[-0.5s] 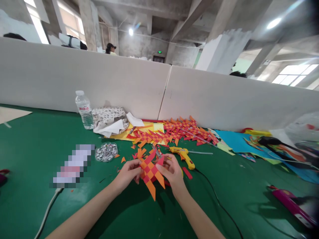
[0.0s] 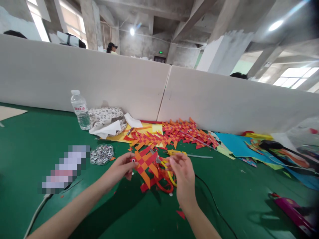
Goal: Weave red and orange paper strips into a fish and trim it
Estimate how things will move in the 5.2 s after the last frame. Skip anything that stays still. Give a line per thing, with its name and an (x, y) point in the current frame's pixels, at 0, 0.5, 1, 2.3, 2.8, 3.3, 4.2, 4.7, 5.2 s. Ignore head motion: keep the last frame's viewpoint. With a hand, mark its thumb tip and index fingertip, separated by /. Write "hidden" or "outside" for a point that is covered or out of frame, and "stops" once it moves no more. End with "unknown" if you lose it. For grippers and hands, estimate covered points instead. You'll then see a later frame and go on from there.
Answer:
woven red and orange paper fish: (145, 164) (143, 136) hidden hidden hidden hidden hidden hidden hidden
row of woven paper fish: (154, 139) (154, 139) (157, 135) (162, 117) (175, 132) (190, 124) hidden hidden hidden
left hand: (141, 160)/(138, 158) (137, 138)/(136, 134) (134, 142)/(134, 137) (129, 120)/(128, 122) (147, 133)/(143, 131) (167, 122)/(163, 121) (105, 149)/(107, 151) (116, 150)/(117, 152) (149, 187)/(146, 181)
right hand: (171, 159)/(174, 155) (179, 136)/(178, 136) (177, 135)/(178, 135) (192, 110)/(192, 113) (194, 138)/(200, 132) (208, 119)/(217, 121) (149, 162)/(149, 159) unknown

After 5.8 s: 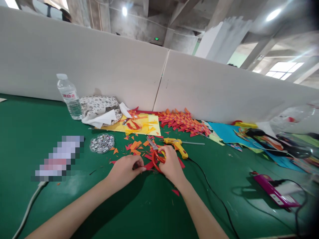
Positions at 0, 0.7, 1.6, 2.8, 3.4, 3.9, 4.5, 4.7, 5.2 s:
red and yellow scissors: (158, 155) (155, 152) (146, 167) stops
short red paper strip: (148, 166) (126, 129) (146, 151) (140, 163) (144, 161) (150, 160) stops
left hand: (144, 169)/(141, 169) (124, 140)/(124, 137) (141, 164)/(144, 159) (144, 166)/(136, 172) (145, 172)/(143, 161) (144, 166)/(143, 164) stops
right hand: (164, 163)/(159, 152) (162, 164)/(158, 153) (158, 153)/(162, 142) (164, 148)/(161, 153) (158, 151)/(155, 151) (142, 129)/(137, 129) (144, 120)/(139, 119) (148, 129)/(149, 127) (150, 127)/(151, 123)

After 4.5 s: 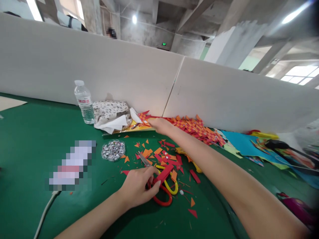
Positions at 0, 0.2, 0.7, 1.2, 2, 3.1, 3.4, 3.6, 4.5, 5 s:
short red paper strip: (164, 175) (164, 174) (165, 175) (165, 175) (165, 174) (164, 167) (146, 144) (136, 147) (135, 167) (123, 159)
orange paper strip: hidden hidden hidden hidden hidden (151, 117) (162, 107) (153, 116) (146, 156) (130, 154)
yellow paper sheets: (145, 127) (148, 130) stops
left hand: (157, 182)/(157, 178) (157, 180)/(157, 178) (156, 182)/(157, 180) (156, 182)/(157, 180) (153, 178)/(156, 178) (155, 169)/(156, 172) (143, 152)/(141, 154) (137, 149)/(134, 149) (144, 151)/(140, 154) (124, 142)/(123, 150)
right hand: (155, 128)/(150, 127) (159, 137)/(160, 135) (162, 136)/(163, 131) (162, 125)/(164, 124) (163, 125)/(165, 128) (164, 112)/(162, 112) (171, 100)/(169, 100) (161, 107)/(159, 106) (147, 140)/(139, 139) (164, 119)/(162, 116)

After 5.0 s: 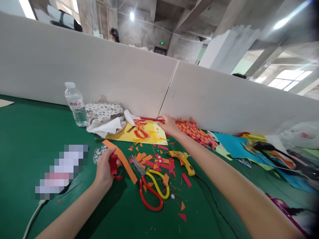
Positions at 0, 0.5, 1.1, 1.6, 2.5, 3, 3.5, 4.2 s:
short red paper strip: (114, 165) (128, 173) (131, 171) (131, 169) (130, 169) (133, 166) (132, 178) hidden
orange paper strip: (121, 159) (135, 168) (130, 166) (135, 168) (135, 168) (138, 161) (129, 162) (165, 166)
long red paper strip: (151, 119) (152, 119) (149, 119) (148, 118) (146, 115) (143, 151) (149, 193) (170, 187)
left hand: (116, 148)/(114, 155) (133, 157)/(132, 160) (135, 157)/(133, 156) (136, 155)/(131, 153) (134, 154)/(131, 154) (129, 152)/(129, 153) (133, 158)/(131, 147) (128, 156)/(127, 147)

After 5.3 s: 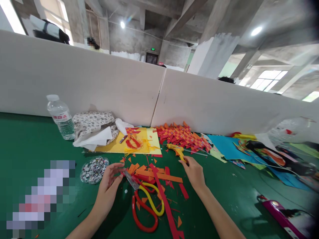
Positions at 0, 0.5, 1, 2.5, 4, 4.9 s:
right hand: (182, 159)/(182, 157) (165, 150)/(162, 148) (161, 135)/(158, 136) (146, 133)/(147, 131) (137, 131)/(137, 132) (139, 134)/(135, 135)

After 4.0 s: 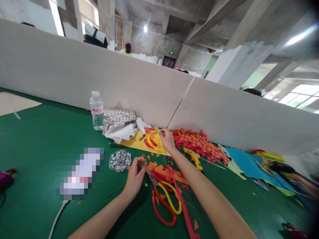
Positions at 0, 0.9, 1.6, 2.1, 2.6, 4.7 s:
bundle of red and yellow strings: (152, 140) (152, 139) (148, 134) (135, 144) stops
left hand: (145, 167)/(145, 163) (145, 168)/(145, 162) (143, 166)/(143, 161) (140, 165)/(138, 161) stops
right hand: (159, 133)/(158, 134) (159, 136)/(155, 136) (147, 143)/(147, 144) (136, 153)/(135, 146) (165, 141)/(166, 138) (169, 144)/(170, 142)

